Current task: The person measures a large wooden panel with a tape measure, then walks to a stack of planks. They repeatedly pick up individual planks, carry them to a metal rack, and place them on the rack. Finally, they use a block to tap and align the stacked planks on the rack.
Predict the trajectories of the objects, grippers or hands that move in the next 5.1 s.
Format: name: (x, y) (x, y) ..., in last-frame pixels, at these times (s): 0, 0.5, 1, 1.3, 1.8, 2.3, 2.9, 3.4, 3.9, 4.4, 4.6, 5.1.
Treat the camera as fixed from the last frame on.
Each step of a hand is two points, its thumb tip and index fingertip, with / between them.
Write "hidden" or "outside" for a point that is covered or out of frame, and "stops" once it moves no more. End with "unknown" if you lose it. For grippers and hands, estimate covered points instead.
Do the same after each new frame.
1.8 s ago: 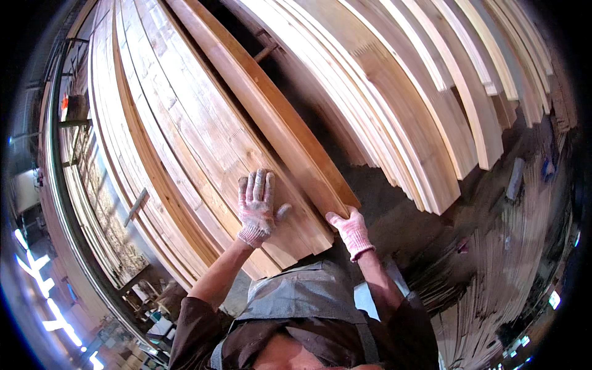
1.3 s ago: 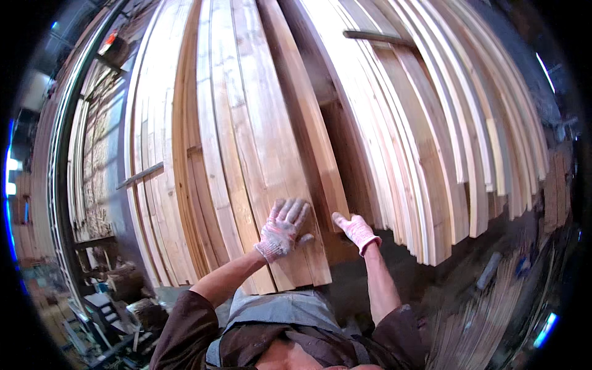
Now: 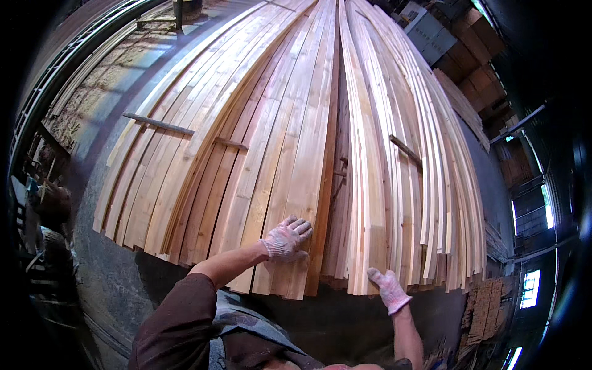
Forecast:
bundle of long wooden planks: (366, 166) (343, 177) (175, 133) (187, 143) (198, 139) (213, 137) (193, 123) (123, 110) (93, 109) (90, 88) (89, 86) (93, 70)
left hand: (310, 253)/(312, 229) (337, 266)/(333, 267) (171, 209)/(182, 207) (167, 216)/(161, 212) (169, 232)/(164, 227) (165, 232)/(166, 228) (150, 232)/(154, 225) (75, 206)/(89, 199) (54, 172)/(67, 175) (68, 129)/(75, 143) (65, 132)/(71, 141) (59, 124)/(63, 129)
right hand: (369, 271)/(367, 278) (342, 310)/(341, 312) (159, 243)/(176, 261) (153, 240)/(177, 247) (159, 248)/(171, 245) (203, 252)/(202, 251) (185, 251)/(185, 245) (126, 230)/(127, 223) (92, 201)/(94, 195) (71, 168)/(69, 166) (64, 161)/(63, 162) (63, 155)/(63, 157)

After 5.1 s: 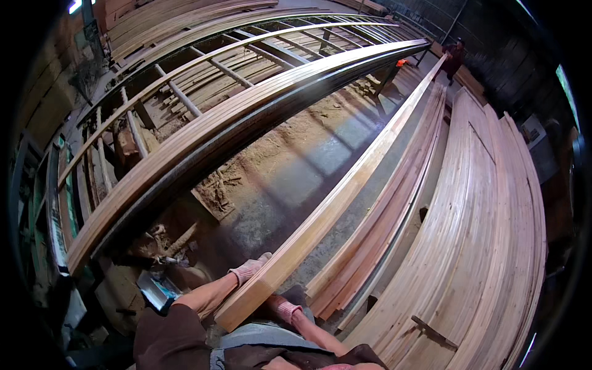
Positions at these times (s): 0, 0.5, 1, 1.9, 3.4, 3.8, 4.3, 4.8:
bundle of long wooden planks: (352, 185) (342, 154) (339, 132) (252, 101) (157, 159) (138, 166) (143, 156) (133, 158)
left hand: (269, 260)/(269, 262) (230, 241)/(227, 251) (255, 188)/(252, 200) (130, 148)/(131, 151) (147, 119)/(144, 125) (158, 139)/(143, 129) (162, 161)/(140, 150) (146, 165)/(130, 158)
right hand: (266, 304)/(259, 298) (335, 174)/(322, 168) (304, 156)/(292, 151) (169, 161)/(165, 162) (208, 90)/(196, 85) (196, 96)/(192, 90) (190, 102)/(196, 103) (182, 100)/(187, 98)

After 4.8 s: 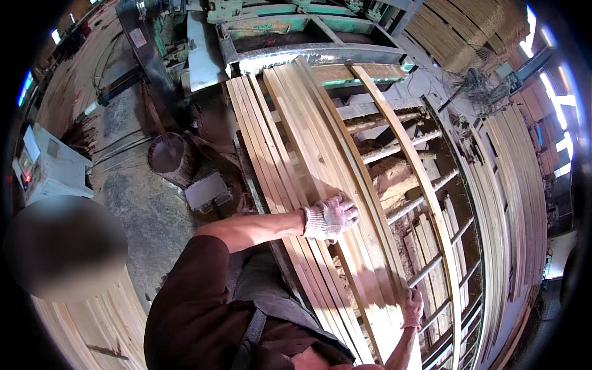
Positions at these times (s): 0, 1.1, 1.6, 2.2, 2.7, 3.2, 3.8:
bundle of long wooden planks: (356, 213) (353, 246) (356, 247) (357, 246) (354, 249) (354, 243) (346, 251)
right hand: (405, 289)/(407, 289) (395, 282)/(415, 274) (355, 303)/(381, 288) (355, 304)/(378, 288) (355, 314)/(377, 294) (374, 280)/(395, 267) (371, 289)/(389, 279)

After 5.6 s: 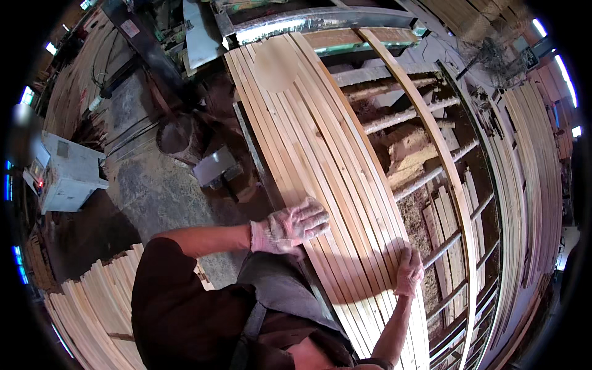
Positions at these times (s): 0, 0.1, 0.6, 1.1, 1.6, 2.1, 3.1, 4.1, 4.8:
bundle of long wooden planks: (352, 199) (355, 192) (385, 178) stops
teal metal glue applicator box with handle: (216, 166) (216, 166) (216, 166) (222, 165) (209, 140) (396, 224) (315, 35) (328, 69) (305, 48)
left hand: (309, 255)/(331, 222) (316, 249)/(336, 226) (287, 281)/(300, 259) (167, 272)/(169, 278) (185, 214)/(190, 217) (208, 192)/(215, 195) (266, 81)/(278, 82) (274, 81)/(288, 84) (270, 78)/(287, 82)
right hand: (410, 250)/(409, 253) (411, 249)/(409, 254) (323, 246)/(322, 222) (232, 186)/(240, 186) (231, 170)/(241, 156) (401, 242)/(399, 249) (331, 57)/(340, 68) (359, 113)/(360, 109) (328, 83)/(331, 85)

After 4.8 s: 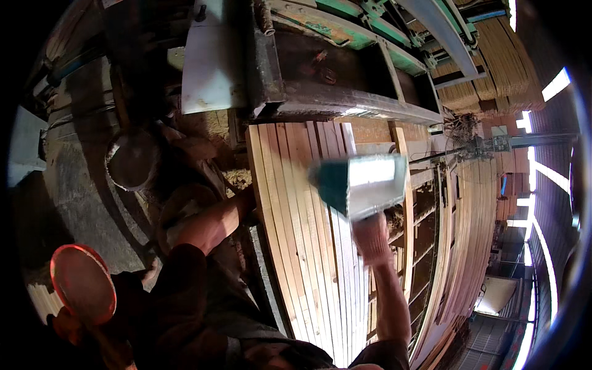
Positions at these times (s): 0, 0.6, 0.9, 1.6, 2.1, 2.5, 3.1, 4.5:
teal metal glue applicator box with handle: (363, 185) (344, 166) (340, 143) (320, 148) (315, 149) (323, 260) (343, 332) (368, 341)
left hand: (281, 158)/(298, 167) (271, 160)/(293, 170) (262, 160)/(290, 172) (257, 165)/(264, 167) (249, 159)/(271, 163) (240, 149)/(271, 160) (240, 150)/(264, 160) (242, 286)/(233, 261)
right hand: (354, 215)/(355, 215) (341, 202)/(344, 199) (343, 193)/(342, 187) (314, 194)/(319, 187) (317, 196)/(321, 190) (320, 290)/(324, 285) (335, 353)/(337, 349) (365, 357)/(366, 352)

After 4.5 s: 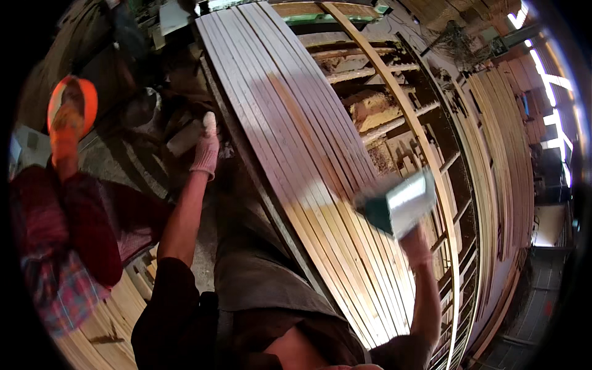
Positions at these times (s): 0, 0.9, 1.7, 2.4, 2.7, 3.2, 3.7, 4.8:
teal metal glue applicator box with handle: (398, 204) (307, 75) (425, 298) (417, 319) (398, 219) (380, 206) (427, 344) (413, 322)
left hand: (207, 117)/(209, 120) (214, 141)/(226, 142) (301, 268)/(295, 259) (318, 277)/(307, 264) (316, 278)/(307, 266) (316, 277)/(297, 268) (333, 332)/(325, 336) (359, 342)/(349, 330)
right hand: (403, 232)/(403, 225) (315, 102)/(317, 100) (421, 314)/(422, 309) (415, 332)/(416, 327) (408, 241)/(408, 239) (402, 219)/(406, 212) (422, 354)/(424, 349) (412, 333)/(413, 327)

